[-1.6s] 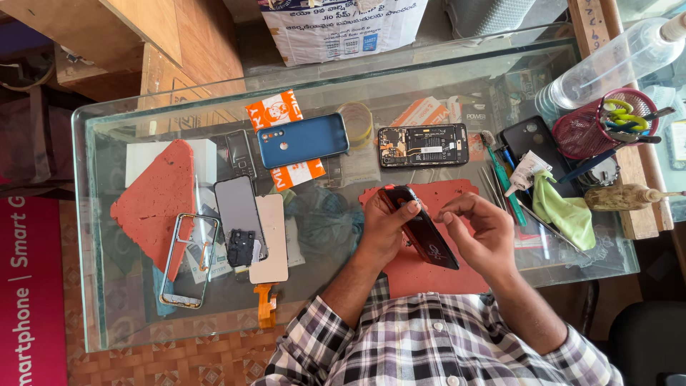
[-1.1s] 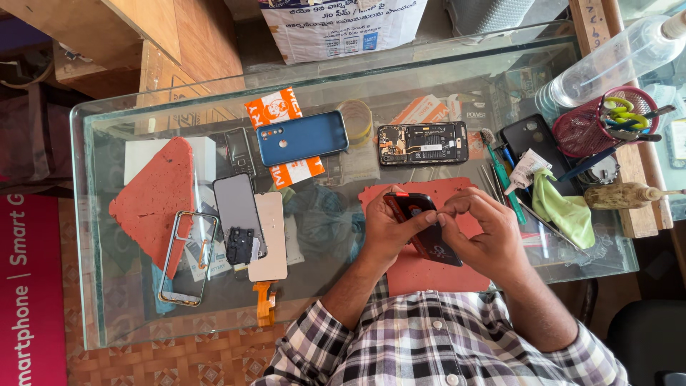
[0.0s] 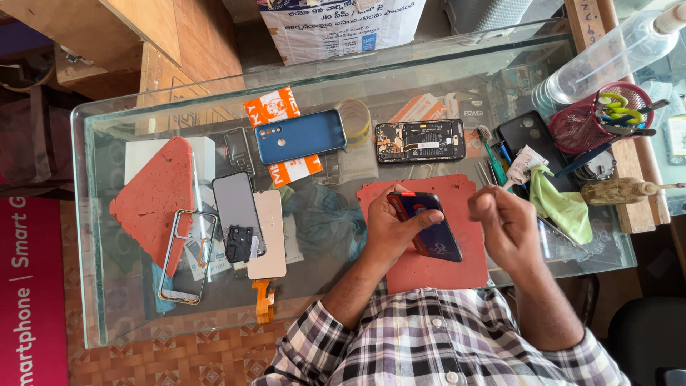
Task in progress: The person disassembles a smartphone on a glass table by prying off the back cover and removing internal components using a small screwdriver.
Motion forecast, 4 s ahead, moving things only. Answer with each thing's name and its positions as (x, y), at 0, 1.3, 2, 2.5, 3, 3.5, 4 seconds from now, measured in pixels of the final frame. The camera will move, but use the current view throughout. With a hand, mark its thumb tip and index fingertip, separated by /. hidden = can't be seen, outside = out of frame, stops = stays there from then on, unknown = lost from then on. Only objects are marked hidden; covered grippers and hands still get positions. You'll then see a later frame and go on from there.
black smartphone with exposed white battery: (429, 226) (443, 235) (447, 248) (450, 251) (438, 246) (439, 241) (445, 249)
left hand: (437, 214)/(420, 205) (418, 225)/(425, 201) (396, 223)/(403, 211) (425, 248)/(421, 233) (433, 252)/(428, 236) stops
right hand: (479, 199)/(472, 210) (450, 252)/(453, 236) (468, 258)/(482, 235) (471, 257)/(485, 236) (464, 248)/(450, 235) (452, 251)/(438, 236) (474, 251)/(462, 240)

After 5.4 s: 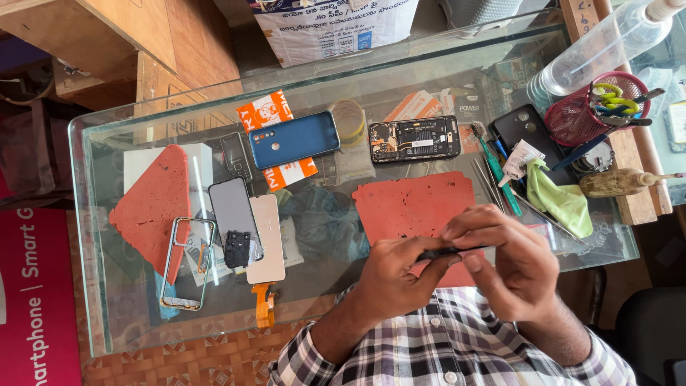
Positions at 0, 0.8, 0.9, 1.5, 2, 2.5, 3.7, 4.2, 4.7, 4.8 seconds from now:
black smartphone with exposed white battery: (442, 252) (427, 244) (427, 244) (423, 225) (422, 222) (433, 222) (419, 235) (418, 235) (426, 240) (423, 240)
left hand: (452, 260)/(449, 248) (394, 241)/(389, 230) (393, 242)/(387, 232) (381, 220)/(380, 213) (380, 218)/(378, 210) (389, 229)/(389, 214) (428, 238)/(427, 222) (428, 239)/(425, 225) (408, 238)/(412, 229) (393, 216)/(397, 211)
right hand: (468, 255)/(462, 242) (474, 245)/(474, 229) (473, 243)/(475, 228) (474, 256)/(475, 208) (468, 238)/(470, 220) (476, 233)/(480, 215) (446, 235)/(457, 222) (453, 241)/(429, 218) (461, 234)/(452, 215) (499, 236)/(456, 216)

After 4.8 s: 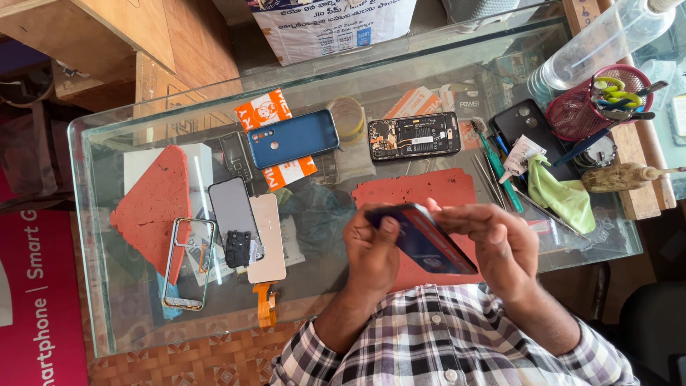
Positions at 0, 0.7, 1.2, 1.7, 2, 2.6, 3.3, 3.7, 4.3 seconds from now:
black smartphone with exposed white battery: (422, 238) (402, 225) (413, 221) (431, 224) (433, 225) (423, 215) stops
beige display panel with orange flex cable: (267, 239) (267, 239) (267, 239) (267, 239) (267, 239) (267, 239) (267, 236) (313, 226) (329, 220)
left hand: (392, 214)/(397, 210) (357, 208)/(370, 194) (438, 250)/(447, 240) (451, 270)/(446, 212) (418, 247)/(424, 213) (419, 246)/(393, 193) (348, 217)/(306, 201) (378, 216)/(351, 198) (311, 210)/(292, 202)
right hand: (499, 234)/(456, 214) (434, 245)/(432, 227) (465, 215)/(445, 218) (454, 215)/(445, 217) (455, 209)/(449, 202) (436, 239)/(438, 185) stops

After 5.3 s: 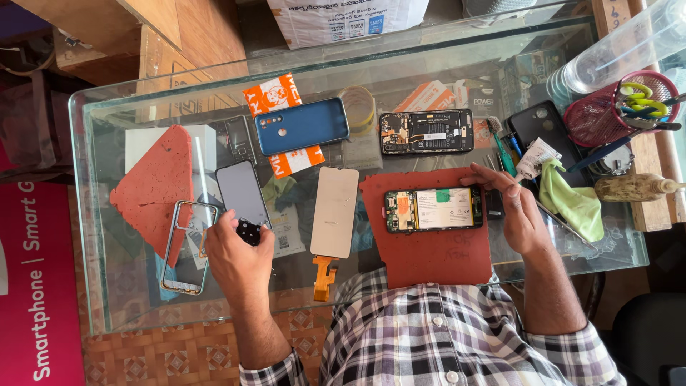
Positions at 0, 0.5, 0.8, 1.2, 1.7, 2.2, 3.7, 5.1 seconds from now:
small black motherboard cover plate: (248, 232) (281, 234) (383, 223) (420, 219) (409, 214) (406, 215) (405, 213) (487, 166)
hollow silver phone frame: (189, 248) (189, 248) (189, 248) (189, 248) (189, 248) (189, 248) (195, 234) (424, 232)
left hand: (263, 228)/(232, 214) (273, 230)/(267, 206) (365, 227)/(366, 201) (397, 234)/(398, 216) (388, 228)/(388, 226) (386, 233)/(384, 216) (219, 246)/(166, 231) (410, 264)/(386, 200)
right hand: (512, 184)/(476, 165) (501, 186)/(473, 166) (445, 218)/(447, 198) (429, 223)/(436, 192) (409, 241)/(404, 204) (410, 232)/(395, 211) (406, 234)/(400, 195) (456, 220)/(451, 205)

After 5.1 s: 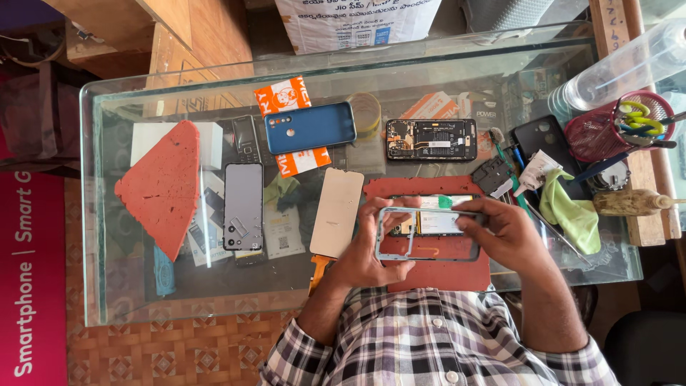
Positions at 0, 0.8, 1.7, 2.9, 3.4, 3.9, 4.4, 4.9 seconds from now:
hollow silver phone frame: (428, 234) (429, 260) (432, 254) stops
left hand: (413, 264)/(394, 199) (385, 273)/(403, 269) (388, 273)/(400, 261) (393, 267)/(401, 258) stops
right hand: (458, 224)/(453, 209) (429, 255)/(432, 241) (429, 240)/(422, 227) (423, 235)/(417, 226) (432, 236)/(420, 226) (422, 231)/(421, 223) (425, 239)/(416, 227) (421, 235)/(419, 225)

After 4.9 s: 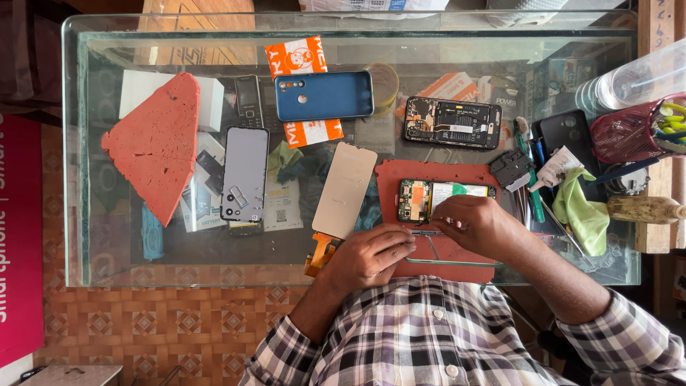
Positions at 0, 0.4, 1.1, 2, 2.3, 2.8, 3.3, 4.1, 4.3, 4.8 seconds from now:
right hand: (436, 226)/(434, 216) (437, 228)/(434, 217) (439, 240)/(431, 226) (438, 228)/(432, 219) (442, 229)/(434, 220) (451, 227)/(432, 218) (454, 224)/(422, 221) (454, 220)/(430, 215) (455, 221)/(426, 220) (446, 225)/(433, 219)

